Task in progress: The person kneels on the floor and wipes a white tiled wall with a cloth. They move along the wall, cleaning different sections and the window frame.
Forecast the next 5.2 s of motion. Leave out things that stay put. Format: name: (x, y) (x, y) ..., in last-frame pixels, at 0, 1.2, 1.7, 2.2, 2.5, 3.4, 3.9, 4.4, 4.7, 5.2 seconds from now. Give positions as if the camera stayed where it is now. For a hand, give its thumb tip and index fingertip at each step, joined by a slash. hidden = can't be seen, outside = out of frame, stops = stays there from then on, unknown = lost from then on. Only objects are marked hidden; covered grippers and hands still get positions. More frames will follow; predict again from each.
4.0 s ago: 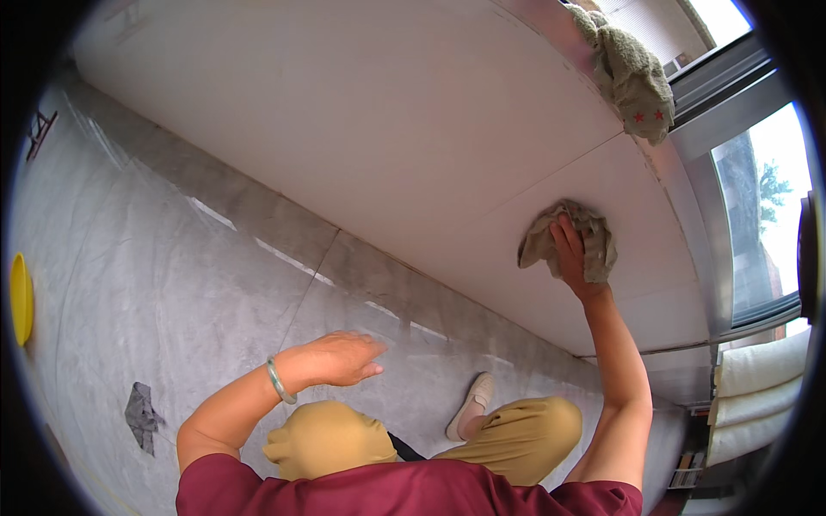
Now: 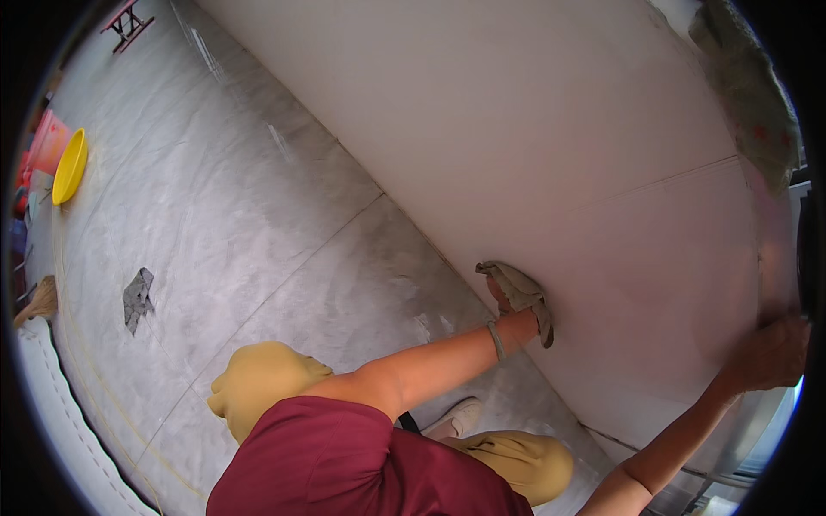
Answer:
olive-green towel with red stars: (519, 294) (369, 85) (396, 156) (508, 233) (582, 243) (356, 39) (497, 188) (583, 230) (583, 221) (582, 231)
left hand: (507, 273)/(514, 276) (388, 51)/(341, 57) (393, 137)/(372, 142) (546, 221)/(498, 196) (624, 284)/(628, 241) (364, 11)/(355, 7) (533, 193)/(483, 144) (628, 265)/(604, 199) (607, 269)/(602, 195) (508, 225)/(552, 200)

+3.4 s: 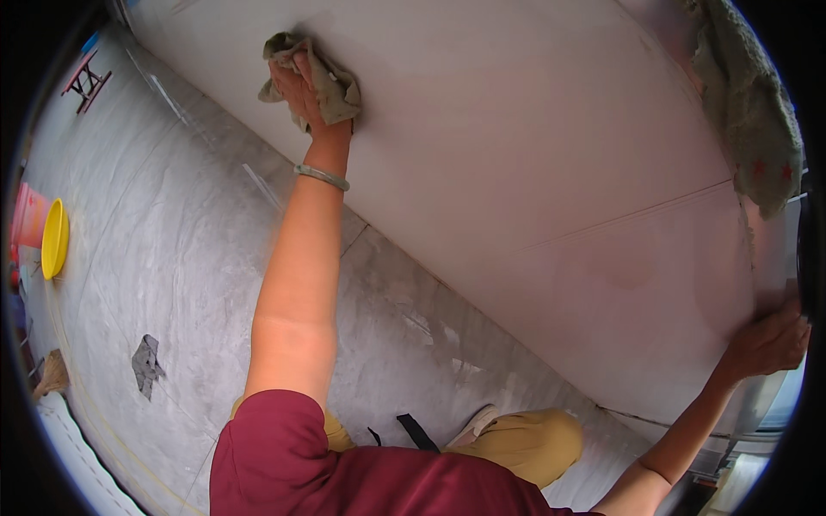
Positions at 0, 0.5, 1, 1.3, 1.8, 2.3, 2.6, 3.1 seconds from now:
olive-green towel with red stars: (310, 83) (476, 217) (568, 246) (566, 239) (566, 248) (659, 312) (627, 235) (426, 58)
left hand: (313, 52)/(304, 47) (513, 215)/(456, 176) (617, 269)/(585, 215) (596, 277)/(582, 213) (492, 260)/(532, 228) (492, 379)/(532, 336) (459, 388)/(507, 330) (400, 397)/(427, 323)

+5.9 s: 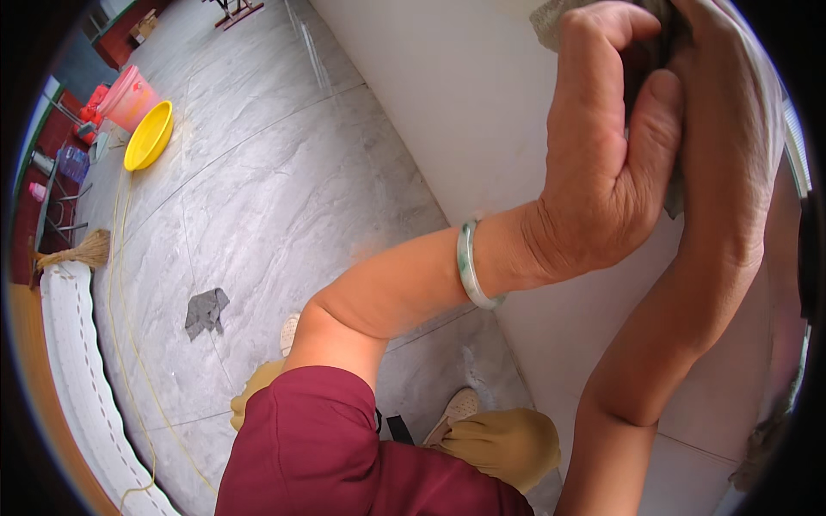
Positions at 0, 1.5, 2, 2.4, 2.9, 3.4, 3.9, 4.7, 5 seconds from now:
olive-green towel with red stars: hidden outside outside (675, 133) (731, 378) (672, 94) outside outside (594, 50)
left hand: (675, 95)/(662, 28) outside (402, 52)/(424, 27) (496, 151)/(525, 131) (499, 154)/(527, 136) (449, 118)/(474, 99) (449, 119)/(480, 103) (431, 101)/(472, 84) (479, 147)/(516, 133)

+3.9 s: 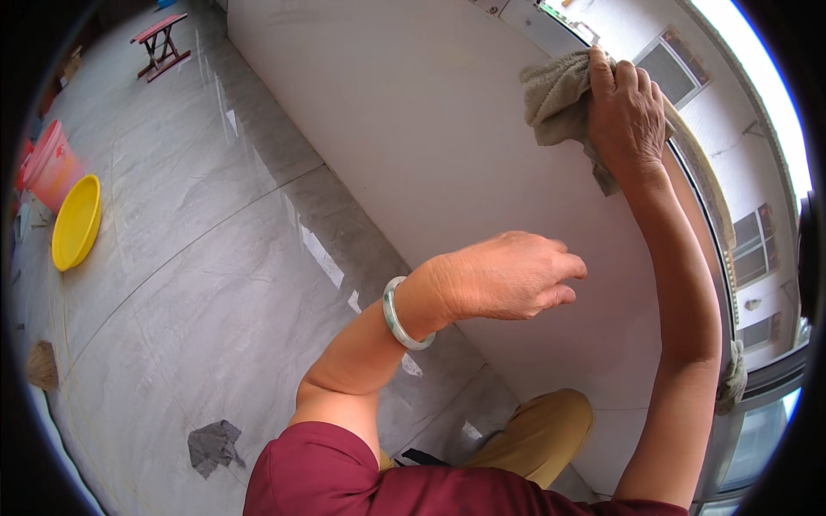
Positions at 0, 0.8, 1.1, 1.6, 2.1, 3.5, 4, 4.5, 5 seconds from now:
olive-green towel with red stars: (578, 106) (577, 117) (635, 230) (663, 374) (669, 227) (514, 47) (526, 54) (534, 54) (536, 61)
left hand: (567, 298)/(575, 278) (575, 299)/(588, 279) (578, 311)/(590, 293) (560, 301)/(563, 283) (578, 302)/(583, 280) (540, 267)/(550, 247) (450, 135)/(459, 123) outside outside
right hand: (601, 83)/(598, 49) (588, 111)/(595, 74) (653, 235)/(666, 205) (676, 376)/(692, 360) (690, 230)/(701, 199) (525, 20)/(544, 19) (540, 40)/(558, 39) (553, 49)/(575, 42) (552, 67)/(570, 53)

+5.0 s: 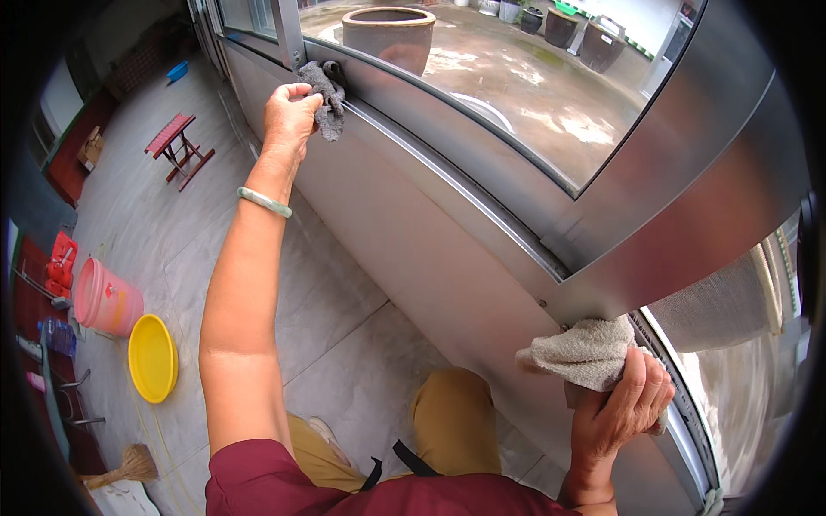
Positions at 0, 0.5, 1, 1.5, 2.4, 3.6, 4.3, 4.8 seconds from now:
olive-green towel with red stars: (591, 361) (596, 361) (603, 360) (445, 307) (459, 198) (346, 110) (406, 198) (530, 332)
small dark gray rag: (325, 97) (332, 87) (302, 87) (302, 87) (302, 87) (271, 58) (406, 351) hidden
left hand: (318, 90)/(309, 84) (320, 75)/(331, 65) (362, 229)/(363, 220) (428, 369)/(443, 350) (510, 253)/(523, 198) (410, 131)/(397, 91) (425, 207)/(392, 169) (536, 349)/(541, 335)
right hand: (605, 369)/(632, 347) (615, 365)/(636, 344) (629, 365)/(647, 342) (486, 319)/(499, 293) (556, 323)/(557, 312) (288, 82)/(268, 55) (414, 354)/(409, 339) (423, 380)/(417, 370)

